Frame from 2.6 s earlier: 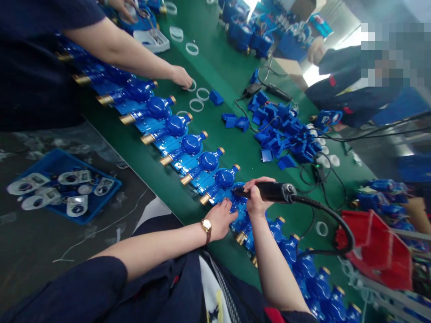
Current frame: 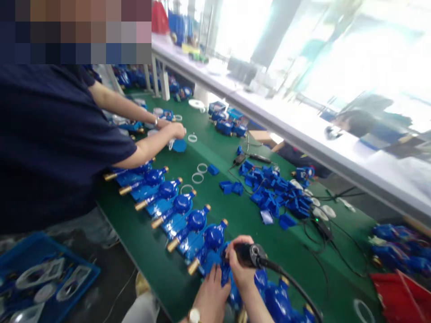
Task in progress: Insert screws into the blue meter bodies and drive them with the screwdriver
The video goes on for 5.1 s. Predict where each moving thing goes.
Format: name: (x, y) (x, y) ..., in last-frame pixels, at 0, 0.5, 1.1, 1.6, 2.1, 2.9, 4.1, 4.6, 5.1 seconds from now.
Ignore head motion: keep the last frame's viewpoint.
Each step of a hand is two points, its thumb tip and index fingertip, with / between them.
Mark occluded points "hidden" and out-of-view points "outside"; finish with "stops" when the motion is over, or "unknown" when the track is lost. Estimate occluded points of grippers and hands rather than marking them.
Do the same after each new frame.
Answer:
black corded electric screwdriver: hidden hidden (245, 241) (248, 251) (250, 249) (253, 246) (227, 228) (228, 226) (221, 225)

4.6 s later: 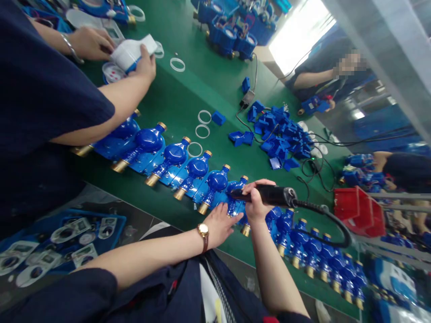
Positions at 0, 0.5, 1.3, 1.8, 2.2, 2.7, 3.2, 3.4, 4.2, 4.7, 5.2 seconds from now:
black corded electric screwdriver: (267, 195) (261, 195) (260, 194) (274, 190) (239, 179) (239, 173) (237, 173) (244, 175) (233, 169) (232, 171) (228, 157)
left hand: (231, 227)/(240, 214) (211, 206)/(218, 200) (213, 212)/(219, 200) (214, 211)/(219, 200) (214, 211)/(220, 200) (215, 213)/(220, 200) (216, 214)/(222, 200) (202, 201)/(209, 192) (193, 193)/(200, 185) stops
right hand: (253, 189)/(260, 185) (244, 188)/(251, 187) (243, 187)/(249, 184) (250, 185)/(257, 177) (220, 173)/(228, 171) (221, 171)/(228, 168) (223, 171)/(230, 166) (225, 171)/(235, 165) (216, 167)/(225, 163) (214, 166)/(222, 163) (207, 154)/(216, 146)

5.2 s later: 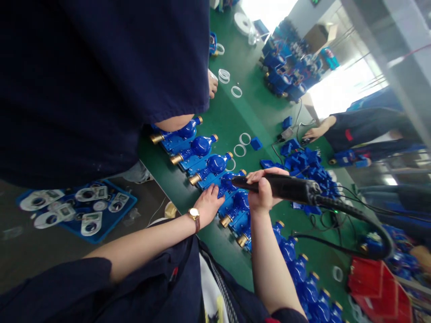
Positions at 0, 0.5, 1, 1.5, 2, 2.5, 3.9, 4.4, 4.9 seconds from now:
black corded electric screwdriver: (280, 187) (254, 174) (254, 173) (265, 172) hidden hidden hidden hidden (227, 153)
left hand: (218, 200)/(224, 197) (220, 203)/(224, 199) (220, 203)/(225, 200) (218, 203)/(224, 194) (201, 185)/(206, 183) (199, 189)/(208, 182) stops
right hand: (263, 178)/(270, 174) (236, 167)/(243, 166) (236, 168)/(243, 166) (244, 165)/(251, 162) unknown

